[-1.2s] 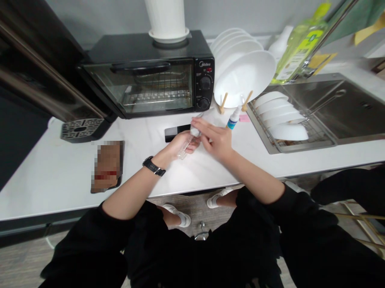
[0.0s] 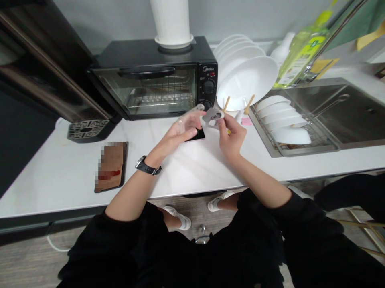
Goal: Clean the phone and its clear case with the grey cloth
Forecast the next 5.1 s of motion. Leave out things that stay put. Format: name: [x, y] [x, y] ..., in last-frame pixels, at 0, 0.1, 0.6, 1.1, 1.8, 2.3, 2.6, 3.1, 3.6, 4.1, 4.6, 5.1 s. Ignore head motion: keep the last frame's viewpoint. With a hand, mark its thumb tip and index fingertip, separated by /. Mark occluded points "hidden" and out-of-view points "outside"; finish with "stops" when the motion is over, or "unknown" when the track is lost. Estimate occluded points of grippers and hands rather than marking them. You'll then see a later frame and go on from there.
clear phone case: [189, 121] [195, 133] [193, 136] [196, 132] [195, 136] [195, 135] [195, 135] [199, 133] [198, 133] stops
grey cloth: [212, 118] [216, 117] [201, 133] [204, 124] [200, 130] [199, 127] [198, 132] [205, 119] [197, 133] [203, 124] [198, 131] [203, 124]
left hand: [198, 134]/[205, 118] [206, 142]/[211, 125] [202, 141]/[207, 131] [206, 140]/[209, 126] [203, 139]/[203, 131] [203, 138]/[203, 127] [203, 138]/[203, 128] [203, 135]/[204, 130] [201, 136]/[201, 126] [200, 135]/[202, 128] stops
right hand: [219, 120]/[214, 116] [222, 122]/[215, 115] [209, 141]/[201, 132] [214, 131]/[204, 118] [209, 139]/[205, 129] [209, 137]/[202, 125] [205, 143]/[194, 135] [217, 131]/[207, 117] [206, 146]/[199, 139] [215, 135]/[209, 123] [208, 142]/[201, 133] [216, 133]/[208, 122]

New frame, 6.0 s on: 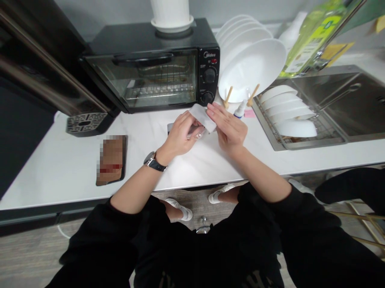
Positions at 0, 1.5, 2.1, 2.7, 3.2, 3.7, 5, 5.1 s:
clear phone case: [196, 127] hidden [197, 127] [195, 130] [192, 132] [195, 132] [186, 158] [186, 159]
grey cloth: [203, 117] [198, 127] [201, 116] [202, 119] [197, 124] [199, 124] [217, 150] [218, 152]
left hand: [205, 131]/[202, 124] [206, 135]/[204, 124] [202, 130]/[202, 124] [203, 131]/[204, 126] [201, 134]/[203, 128] [206, 138]/[204, 132] [205, 148]/[205, 150] [205, 150]/[203, 152]
right hand: [217, 125]/[206, 112] [206, 137]/[193, 132] [211, 128]/[204, 117] [211, 128]/[206, 118] [208, 135]/[198, 127] [210, 132]/[198, 123] [213, 143]/[220, 151] [212, 144]/[221, 154]

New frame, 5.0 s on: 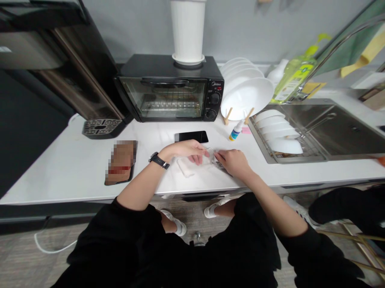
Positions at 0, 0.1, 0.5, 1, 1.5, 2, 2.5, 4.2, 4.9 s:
clear phone case: [194, 163] [194, 164] [203, 163] [200, 167] stops
grey cloth: [218, 160] [219, 161] [229, 157] [229, 156] [229, 156] [229, 155] [212, 110] [190, 127] [201, 120]
left hand: [209, 156]/[208, 159] [208, 158]/[206, 161] [205, 159]/[205, 152] [203, 148]/[191, 151] [199, 141]/[193, 140] [200, 140]/[202, 128] [188, 118]/[201, 121] [185, 124]/[194, 125] unknown
right hand: [215, 154]/[220, 161] [214, 153]/[222, 164] [235, 143]/[233, 155] [235, 143]/[234, 155] [236, 143]/[235, 155] [235, 144]/[236, 157] [215, 113]/[212, 119] [189, 151]/[180, 138] [198, 132]/[196, 117]

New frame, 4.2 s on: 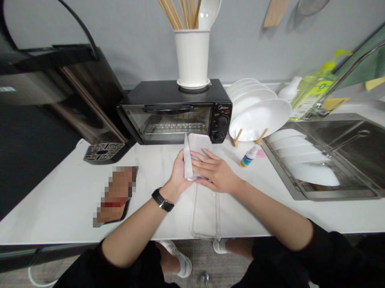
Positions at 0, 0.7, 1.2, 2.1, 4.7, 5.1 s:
grey cloth: [196, 154] [208, 145] [193, 157] [204, 151] [199, 165] [193, 161]
pink smartphone with black screen: [196, 161] [196, 158] [196, 156] [202, 163] hidden [190, 150]
right hand: [194, 183]/[184, 167] [204, 160]/[202, 142] [192, 189]/[183, 168] [197, 173]/[194, 154] [194, 190]/[184, 164] [196, 187]/[185, 170]

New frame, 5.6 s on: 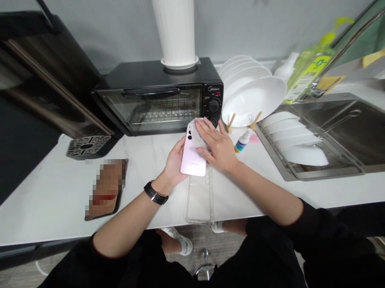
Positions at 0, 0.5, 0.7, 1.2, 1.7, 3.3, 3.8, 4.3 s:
grey cloth: [200, 132] [184, 155] [181, 159] [200, 134] [187, 154] [189, 154] [198, 142] [186, 158]
pink smartphone with black screen: [196, 150] [188, 144] [180, 140] [195, 150] [191, 145] [180, 142] [183, 143] [186, 145]
left hand: [188, 138]/[200, 133] [178, 135]/[195, 131] [169, 133]/[187, 127] [187, 137]/[197, 132] [184, 139]/[196, 132] [171, 134]/[187, 127] unknown
right hand: [195, 151]/[193, 123] [185, 181]/[173, 158] [186, 181]/[174, 165] [195, 148]/[192, 124] [185, 176]/[173, 153] [190, 171]/[178, 157] [195, 151]/[192, 128] [187, 182]/[173, 163]

